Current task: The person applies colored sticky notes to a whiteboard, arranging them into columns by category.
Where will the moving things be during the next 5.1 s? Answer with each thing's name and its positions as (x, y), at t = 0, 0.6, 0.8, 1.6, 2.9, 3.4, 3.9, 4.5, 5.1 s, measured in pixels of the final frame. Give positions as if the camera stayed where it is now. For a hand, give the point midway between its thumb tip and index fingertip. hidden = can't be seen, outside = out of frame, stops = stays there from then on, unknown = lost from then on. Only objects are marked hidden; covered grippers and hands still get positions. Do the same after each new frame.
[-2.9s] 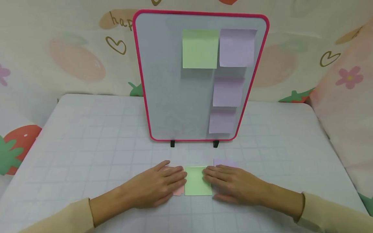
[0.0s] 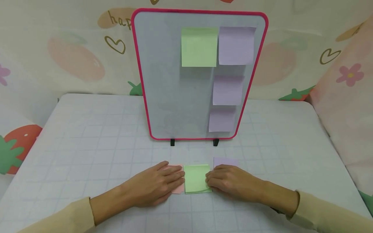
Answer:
green sticky note: (198, 178) (197, 178) (197, 177) (197, 172) (197, 167) (196, 156) (192, 141) (189, 114) (190, 94)
left hand: (177, 181) (176, 181) (176, 182) (176, 184) (178, 190) stops
right hand: (207, 181) (208, 182) (208, 181) (207, 170) (206, 163) (206, 155) (200, 141) (201, 120) (202, 99)

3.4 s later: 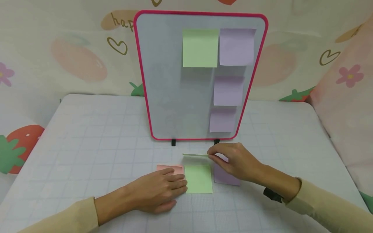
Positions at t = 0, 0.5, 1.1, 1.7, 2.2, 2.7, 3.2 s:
green sticky note: (196, 156) (193, 141) (190, 114) (191, 94) (193, 84) (193, 86) hidden
right hand: (207, 155) (201, 141) (202, 120) (203, 99) (205, 94) (204, 99) unknown

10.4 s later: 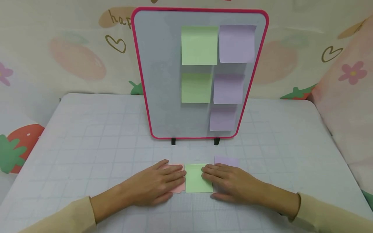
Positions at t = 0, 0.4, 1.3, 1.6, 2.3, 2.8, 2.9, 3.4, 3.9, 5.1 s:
green sticky note: (199, 178) (199, 178) (198, 176) (198, 174) (198, 171) (197, 167) (197, 163) (197, 137) (192, 125) (193, 117)
right hand: (203, 180) (203, 180) (205, 179) (207, 177) (208, 171) (208, 160) (207, 157) (205, 137) (202, 127) (201, 123)

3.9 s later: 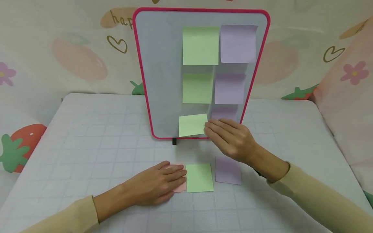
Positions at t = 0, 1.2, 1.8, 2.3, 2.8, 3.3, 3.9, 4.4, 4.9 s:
green sticky note: (193, 125) (194, 117) stops
left hand: (179, 181) (179, 181) (179, 181) (179, 181) (181, 165) (176, 123) stops
right hand: (203, 127) (202, 123) (201, 124) (201, 125) (201, 126) (202, 126) (201, 126) (194, 128) (189, 124)

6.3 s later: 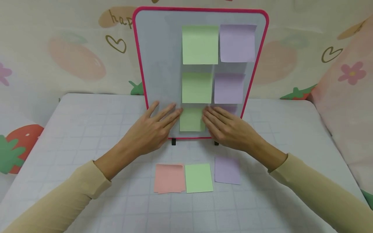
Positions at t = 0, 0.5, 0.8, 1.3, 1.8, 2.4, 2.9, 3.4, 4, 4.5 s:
left hand: (173, 123) (166, 128) (158, 137) (155, 161) (152, 175) (152, 177) (153, 177) (151, 176) (150, 177) (150, 185)
right hand: (203, 121) (202, 125) (195, 137) (181, 167) (176, 178) (176, 182) (177, 181) (178, 181) (179, 177) (178, 173)

